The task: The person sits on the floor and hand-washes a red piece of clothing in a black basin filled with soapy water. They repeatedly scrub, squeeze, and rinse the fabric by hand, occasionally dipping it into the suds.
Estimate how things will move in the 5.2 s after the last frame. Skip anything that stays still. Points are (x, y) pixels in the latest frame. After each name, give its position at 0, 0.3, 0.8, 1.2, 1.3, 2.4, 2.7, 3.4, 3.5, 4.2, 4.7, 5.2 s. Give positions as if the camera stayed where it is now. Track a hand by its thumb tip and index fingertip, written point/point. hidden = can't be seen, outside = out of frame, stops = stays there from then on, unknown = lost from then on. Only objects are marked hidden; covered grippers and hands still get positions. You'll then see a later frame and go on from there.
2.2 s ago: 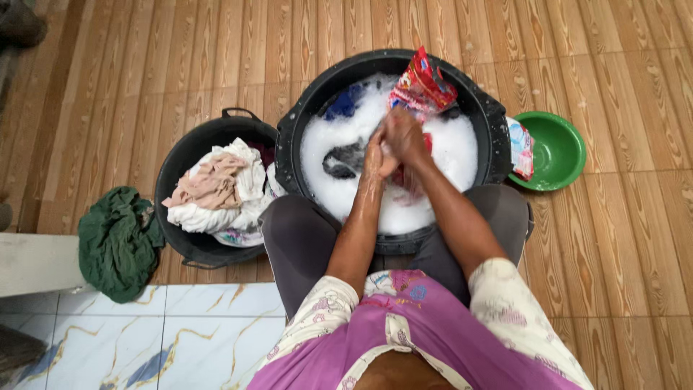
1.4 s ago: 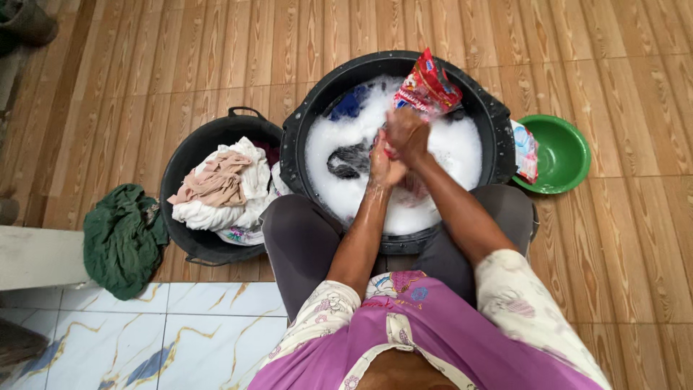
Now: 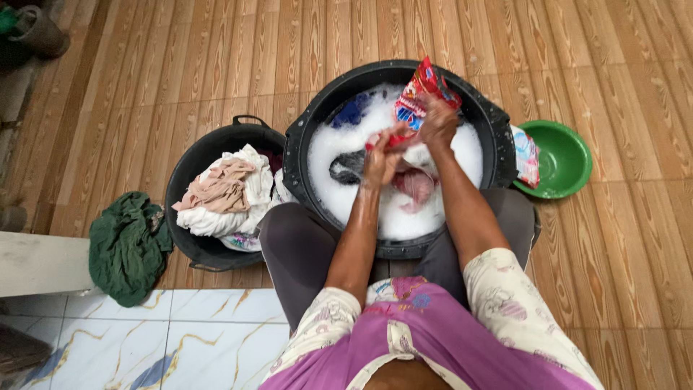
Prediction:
red and pink garment: (405, 163) (393, 165) (375, 177) (379, 174) (381, 173) (399, 163) (382, 150) (371, 153) (372, 152) (382, 148) (378, 157) (385, 176)
left hand: (384, 132)/(401, 125) (394, 150)/(391, 152) (396, 176)/(390, 180) (400, 180)/(393, 184) (399, 179)/(392, 183) (355, 137)/(372, 120) (376, 140)/(398, 126) (364, 140)/(380, 121) (356, 143)/(378, 123) (372, 145)/(380, 138) (373, 143)/(386, 137) (357, 141)/(373, 128)
right hand: (432, 95)/(429, 106) (426, 111)/(430, 120) (396, 171)/(408, 160) (392, 167)/(400, 158) (395, 166)/(402, 158) (360, 140)/(363, 137) (389, 102)/(395, 109) (359, 143)/(375, 126) (357, 139)/(371, 128) (374, 106)/(383, 117) (364, 125)/(376, 133) (345, 199)/(359, 194)

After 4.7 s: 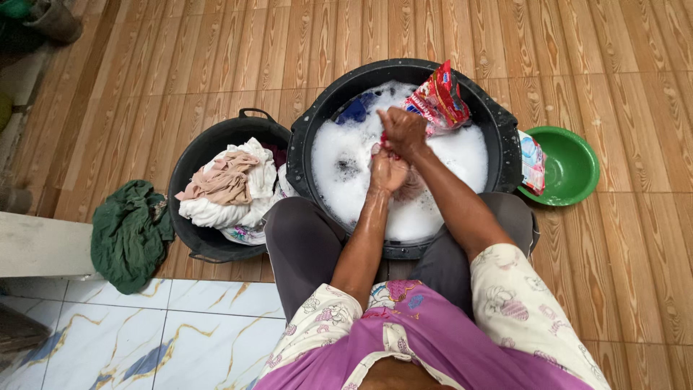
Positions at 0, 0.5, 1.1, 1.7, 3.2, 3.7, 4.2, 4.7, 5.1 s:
red and pink garment: (392, 154) (398, 172) (404, 178) (395, 162) (403, 176) (388, 174) (394, 171) (410, 174) (406, 178)
left hand: (388, 140)/(401, 134) (372, 136)/(389, 124) (376, 141)/(400, 129) (393, 144)/(409, 152) (373, 141)/(383, 137) (374, 143)/(391, 149) (372, 141)/(392, 142) (368, 138)/(394, 139) (377, 138)/(394, 141)
right hand: (379, 121)/(391, 130) (357, 194)/(371, 189) (371, 160)/(370, 166) (394, 143)/(393, 139) (386, 136)/(393, 136) (368, 208)/(372, 200) (385, 158)/(390, 164) (395, 151)/(394, 127) (392, 155)/(381, 150)

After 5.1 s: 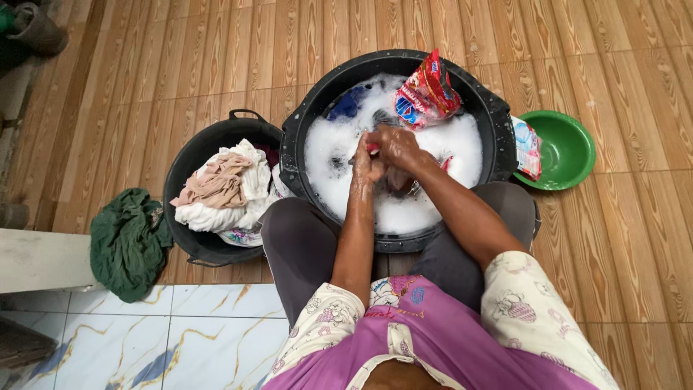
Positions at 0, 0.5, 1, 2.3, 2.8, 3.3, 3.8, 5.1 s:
red and pink garment: (396, 171) (404, 174) (399, 174) (400, 177) (398, 171) (396, 169) (393, 164) (396, 143)
left hand: (364, 132)/(382, 134) (367, 142)/(379, 150) (366, 137)/(373, 147) (363, 134)/(376, 135) (364, 133)/(378, 132) (351, 132)/(369, 136) (346, 136)/(365, 135) (375, 126)/(394, 118)
right hand: (380, 149)/(368, 144) (362, 161)/(370, 153) (362, 160)/(371, 153) (368, 155)/(374, 151) (371, 139)/(373, 126) (367, 167)/(366, 154) (357, 137)/(371, 146) (388, 97)/(394, 108)

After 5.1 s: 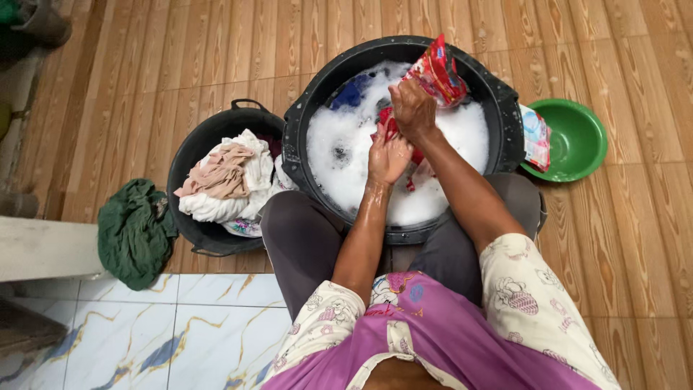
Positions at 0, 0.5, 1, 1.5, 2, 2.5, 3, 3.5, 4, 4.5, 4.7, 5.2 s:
red and pink garment: (398, 139) (393, 137) (397, 142) (402, 137) (377, 127) (386, 144) (365, 139) (367, 133) (383, 134) (386, 134) (387, 138) (385, 140)
left hand: (377, 121)/(397, 112) (372, 126)/(391, 109) (374, 127)/(392, 121) (361, 143)/(374, 142) (358, 128)/(369, 129) (387, 125)/(384, 113) (339, 125)/(348, 120) (329, 121)/(341, 108) (345, 120)/(342, 118) (395, 123)/(389, 111) (385, 117)/(383, 113) (382, 112)/(388, 110)
right hand: (390, 91)/(396, 103) (384, 102)/(391, 111) (398, 106)/(404, 107) (394, 162)/(397, 163) (391, 103)/(380, 82) (385, 107)/(381, 106) (401, 126)/(392, 111) (392, 145)/(377, 114) (424, 94)/(419, 96) (398, 116)/(382, 107) (399, 101)/(392, 88) (384, 119)/(374, 96)

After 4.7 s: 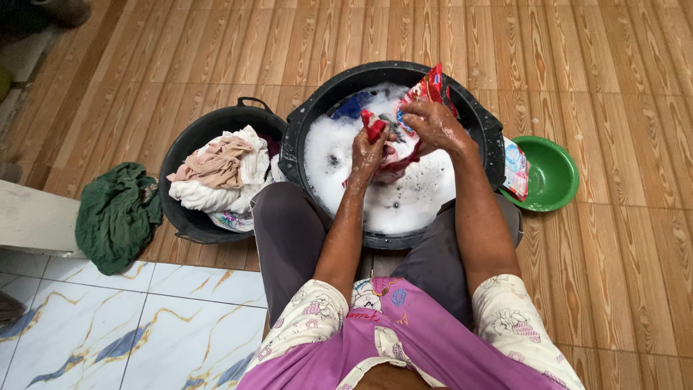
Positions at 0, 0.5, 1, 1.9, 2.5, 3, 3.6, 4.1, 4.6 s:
red and pink garment: (388, 152) (386, 153) (386, 158) (384, 152) (388, 147) (379, 149) (369, 167) (362, 157) (362, 155)
left hand: (388, 132)/(386, 128) (386, 128)/(391, 127) (371, 133)/(381, 129) (363, 118)/(371, 125) (368, 129)/(362, 128) (369, 125)/(389, 117) (363, 134)/(384, 120) (371, 135)/(386, 127) (364, 140)/(378, 134)
right hand: (405, 117)/(399, 105) (388, 132)/(381, 111) (398, 135)/(396, 134) (382, 139)/(384, 106) (411, 99)/(407, 96) (347, 180)/(368, 184) (363, 139)/(373, 139) (379, 111)/(386, 117) (367, 125)/(372, 132)

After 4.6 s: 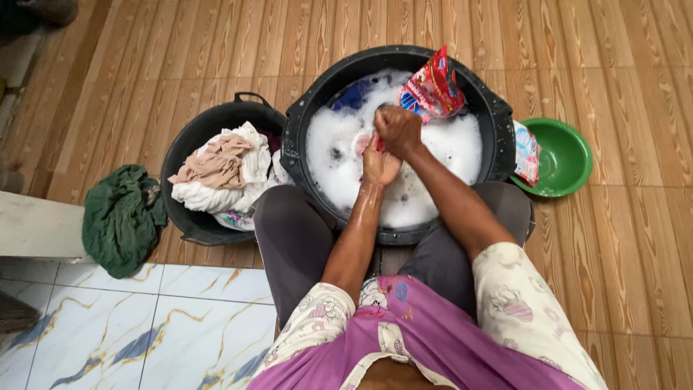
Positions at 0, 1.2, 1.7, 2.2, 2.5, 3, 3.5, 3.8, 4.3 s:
red and pink garment: (372, 145) (404, 170) (413, 164) (392, 159) (382, 153) (387, 143) (393, 154) (396, 145) (388, 144)
left hand: (373, 129)/(389, 122) (385, 136)/(411, 138) (380, 135)/(404, 133) (370, 140)/(389, 134) (371, 137)/(387, 131) (368, 136)/(382, 127) (355, 147)/(375, 138) (373, 133)/(392, 128) (367, 133)/(383, 125)
right hand: (377, 113)/(382, 121) (378, 151)/(385, 139) (385, 148)/(397, 167) (375, 156)/(385, 155) (370, 160)/(375, 128) (397, 112)/(403, 102) (348, 179)/(357, 174) (369, 129)/(376, 125) (377, 142)/(387, 142)

